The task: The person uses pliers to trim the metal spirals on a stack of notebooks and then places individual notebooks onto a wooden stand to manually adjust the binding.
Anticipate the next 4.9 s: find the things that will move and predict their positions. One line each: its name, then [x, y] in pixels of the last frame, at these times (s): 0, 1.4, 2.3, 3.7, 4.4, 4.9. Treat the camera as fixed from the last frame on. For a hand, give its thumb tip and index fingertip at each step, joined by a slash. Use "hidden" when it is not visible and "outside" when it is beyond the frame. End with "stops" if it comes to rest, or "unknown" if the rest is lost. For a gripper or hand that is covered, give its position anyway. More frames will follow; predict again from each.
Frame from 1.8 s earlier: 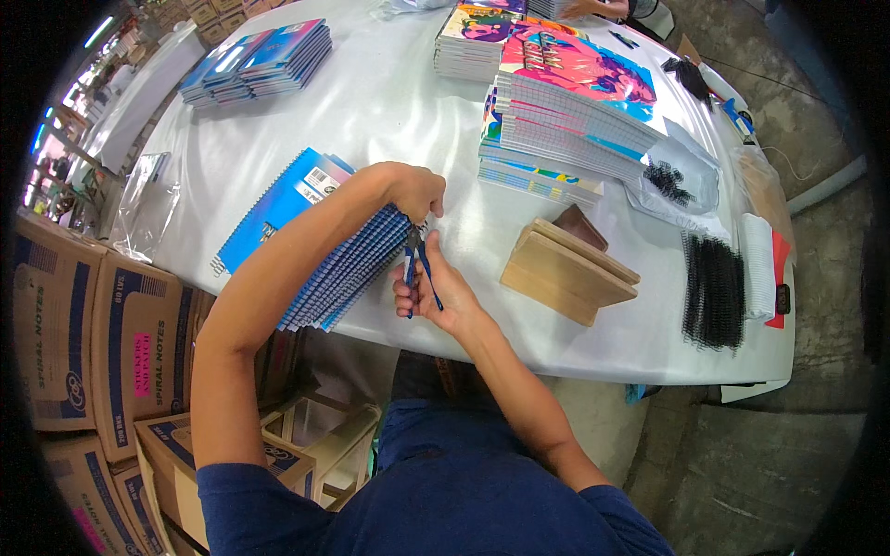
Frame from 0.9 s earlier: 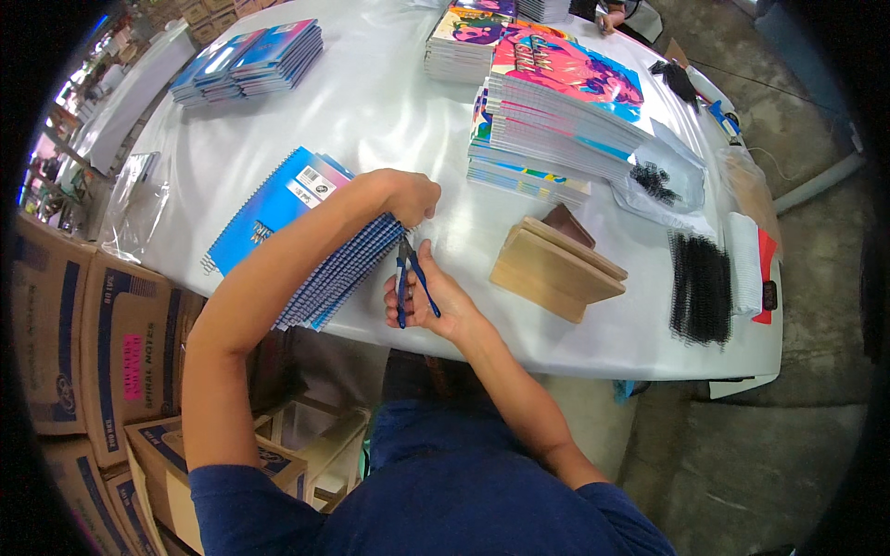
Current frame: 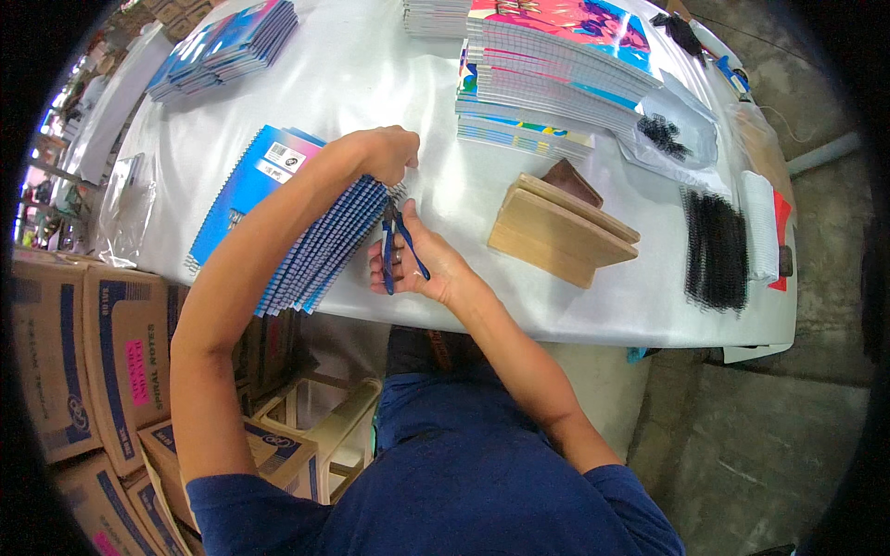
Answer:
blue-handled pliers: [396, 238] [400, 246] hidden [468, 202] stops
bunch of black spiral wire offcuts: hidden hidden [412, 194] hidden [696, 177] hidden
left hand: [381, 177]/[409, 165] [393, 182]/[404, 171] [404, 173]/[418, 161] [478, 264]/[497, 238] [628, 328]/[692, 326] [312, 301]/[239, 309]
right hand: [411, 197]/[373, 253] [412, 204]/[382, 260] [426, 206]/[448, 240] [481, 205]/[452, 219] [708, 157]/[716, 145] [576, 153]/[586, 137]

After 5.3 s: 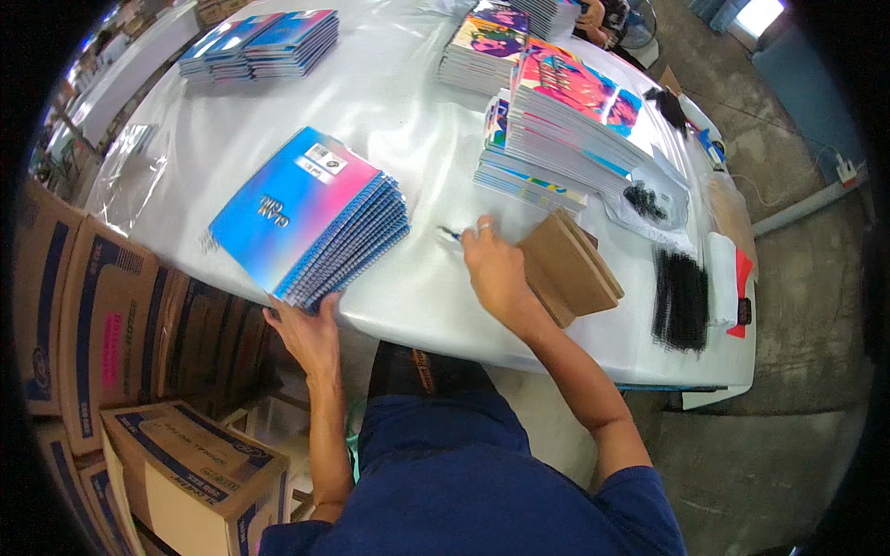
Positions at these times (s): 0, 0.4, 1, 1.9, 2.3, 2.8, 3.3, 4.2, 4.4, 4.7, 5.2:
blue-handled pliers: [456, 236] [465, 250] [362, 180] [365, 208] [371, 204] [370, 208] [371, 202] [382, 225] [376, 214] [385, 217] [375, 230]
stack of blue and pink spiral notebooks: [309, 218] [293, 195] [300, 194] stops
left hand: [333, 293]/[271, 281] [244, 271]/[211, 253] [335, 205]/[325, 180] [340, 215]/[327, 176] [339, 226]/[327, 173] [339, 231]/[331, 172] [339, 233]/[331, 170] [337, 238]/[331, 170] [339, 240]/[332, 170] [338, 240]/[332, 170] [347, 245]/[336, 172]
right hand: [464, 266]/[472, 241] [471, 272]/[467, 243] [394, 175]/[357, 182] [402, 200]/[380, 192] [401, 198]/[368, 197] [403, 206]/[377, 198] [400, 208]/[365, 211] [415, 227]/[414, 221] [406, 214]/[385, 203] [420, 211]/[390, 209] [408, 230]/[379, 217]

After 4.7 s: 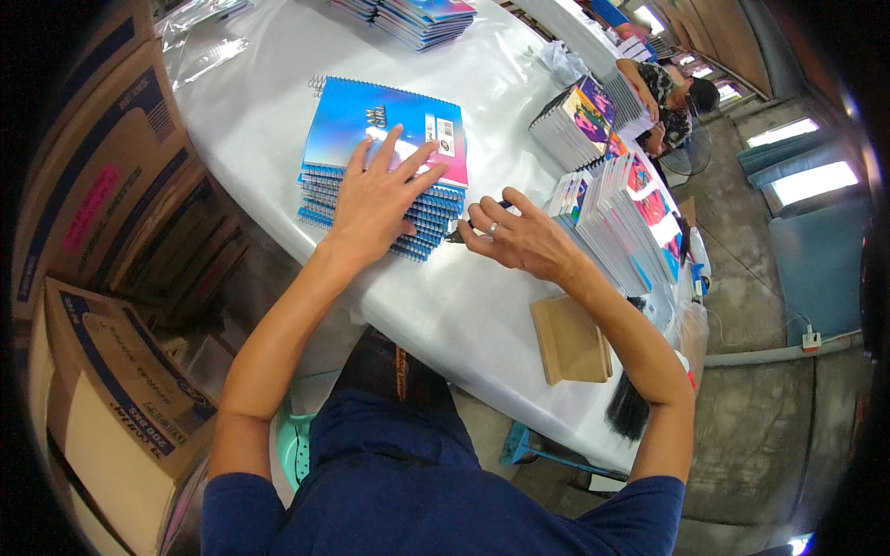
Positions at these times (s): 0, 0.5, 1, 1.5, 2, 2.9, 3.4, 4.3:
blue-handled pliers: [466, 229] [460, 238] [456, 238] [461, 246] [455, 230] [446, 244] [455, 235] [442, 246]
left hand: [405, 225]/[447, 162] [410, 234]/[453, 167] [410, 237]/[450, 170] [413, 241]/[447, 172] [413, 242]/[447, 173] [412, 242]/[447, 174] [410, 248]/[446, 182] [404, 252]/[436, 190]
right hand: [493, 239]/[474, 225] [483, 252]/[468, 228] [478, 245]/[464, 232] [467, 266]/[469, 239] [477, 235]/[453, 225] [460, 265]/[474, 250] [469, 248]/[452, 232] [461, 258]/[451, 249]

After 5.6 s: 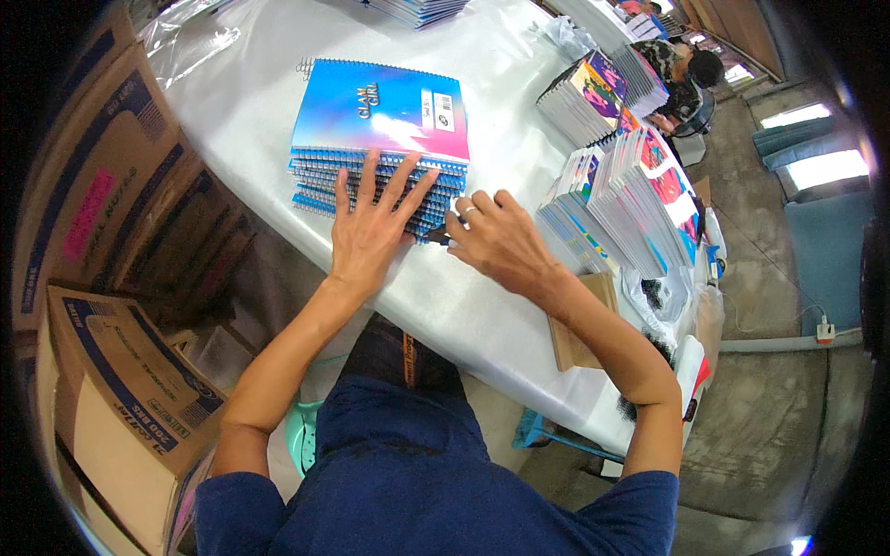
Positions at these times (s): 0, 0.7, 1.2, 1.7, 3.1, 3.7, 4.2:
blue-handled pliers: [444, 235] [430, 244] [545, 290] [545, 290] [545, 290] [545, 290] [529, 295]
stack of blue and pink spiral notebooks: [378, 143] [376, 144] [375, 143] [384, 144] [376, 185] [374, 186] [366, 185]
left hand: [405, 238]/[436, 174] [405, 241]/[433, 174] [339, 245]/[307, 226] [287, 165]/[297, 179] [468, 172]/[476, 130] [445, 208]/[426, 160] [442, 199]/[424, 162]
right hand: [468, 242]/[464, 232] [454, 256]/[459, 254] [497, 238]/[514, 213] [491, 136]/[460, 171] [503, 284]/[520, 270] [418, 264]/[421, 241] [498, 309]/[506, 290]

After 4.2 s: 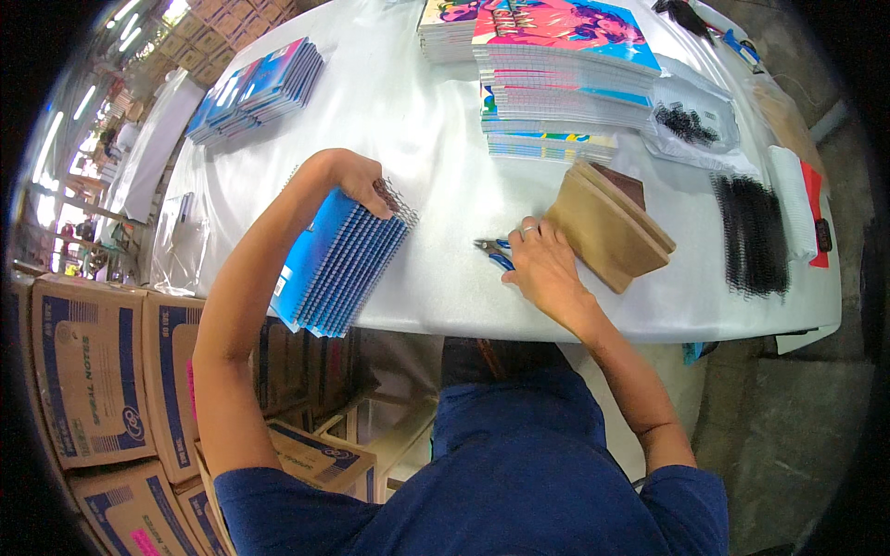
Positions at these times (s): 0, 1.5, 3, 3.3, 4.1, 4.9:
blue-handled pliers: [501, 252] [462, 243] [390, 248] [380, 239] stops
left hand: [388, 223]/[370, 201] [390, 247]/[394, 186] [380, 199]/[416, 168] [378, 189]/[419, 157] [376, 189]/[421, 164] [379, 196]/[425, 163]
right hand: [519, 269]/[517, 245] [465, 258]/[467, 239] [407, 219]/[370, 270] [399, 209]/[361, 263] stops

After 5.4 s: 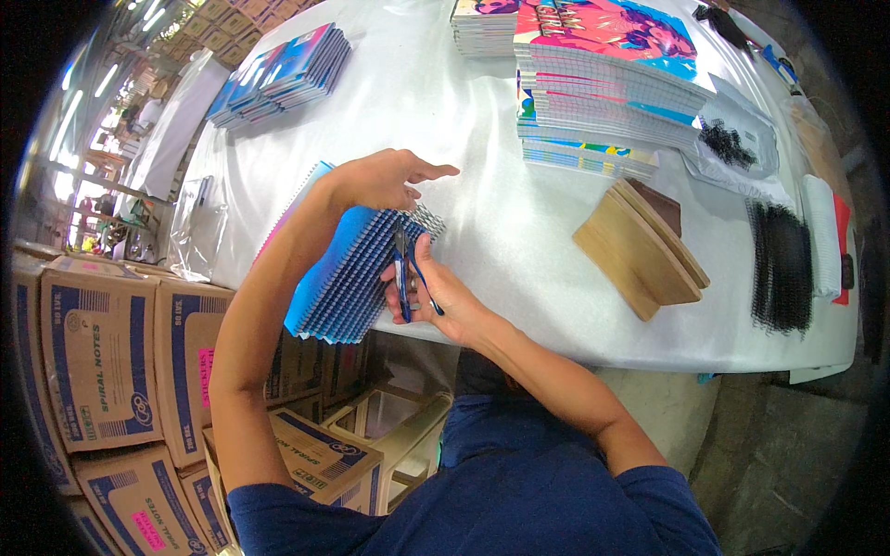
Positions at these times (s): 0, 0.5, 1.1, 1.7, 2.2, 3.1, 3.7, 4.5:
blue-handled pliers: [409, 268] [410, 262] [419, 272] [421, 277] [427, 273] [432, 264] [436, 262] [467, 285]
stack of blue and pink spiral notebooks: [349, 260] [345, 257] [346, 257] [346, 256] [346, 257] [341, 251] [336, 251] [326, 247]
left hand: [405, 205]/[457, 171] [411, 210]/[462, 181] [418, 217]/[465, 184] [418, 220]/[454, 193] [417, 218]/[445, 201] [429, 225]/[447, 206] [433, 223]/[440, 210] [440, 232]/[461, 202]
right hand: [426, 230]/[390, 282] [431, 232]/[396, 285] [437, 233]/[404, 286] [439, 237]/[403, 289] [440, 234]/[409, 286] [447, 229]/[419, 280] [449, 230]/[425, 277] [464, 249]/[464, 291]

